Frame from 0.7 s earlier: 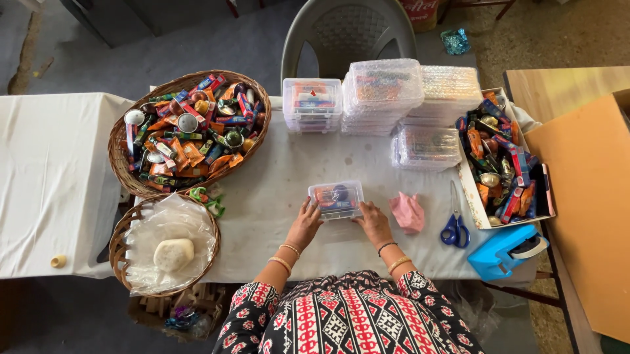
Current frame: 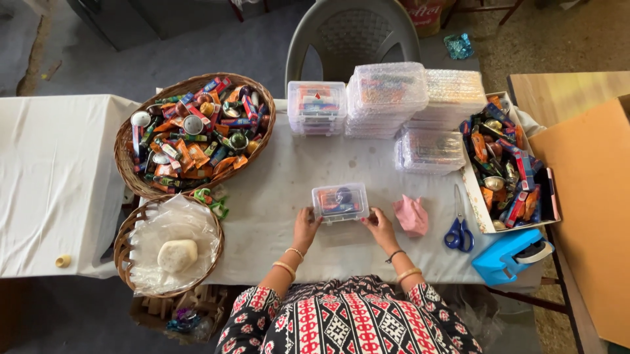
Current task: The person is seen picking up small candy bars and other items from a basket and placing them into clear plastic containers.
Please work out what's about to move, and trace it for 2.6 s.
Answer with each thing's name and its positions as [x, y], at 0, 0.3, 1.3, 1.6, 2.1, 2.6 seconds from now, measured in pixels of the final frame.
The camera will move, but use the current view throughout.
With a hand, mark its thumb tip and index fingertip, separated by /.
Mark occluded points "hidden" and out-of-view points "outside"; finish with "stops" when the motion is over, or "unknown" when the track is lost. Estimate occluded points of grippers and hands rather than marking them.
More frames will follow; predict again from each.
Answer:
clear lidded plastic container of candy: [341, 203] [339, 204] [310, 99] stops
left hand: [321, 217]/[311, 206] [317, 216]/[312, 208] [285, 104]/[282, 102] [287, 105]/[286, 104] [288, 106]/[285, 106] [305, 183]/[301, 182]
right hand: [359, 220]/[371, 205] [364, 223]/[368, 214] [371, 244]/[372, 226] stops

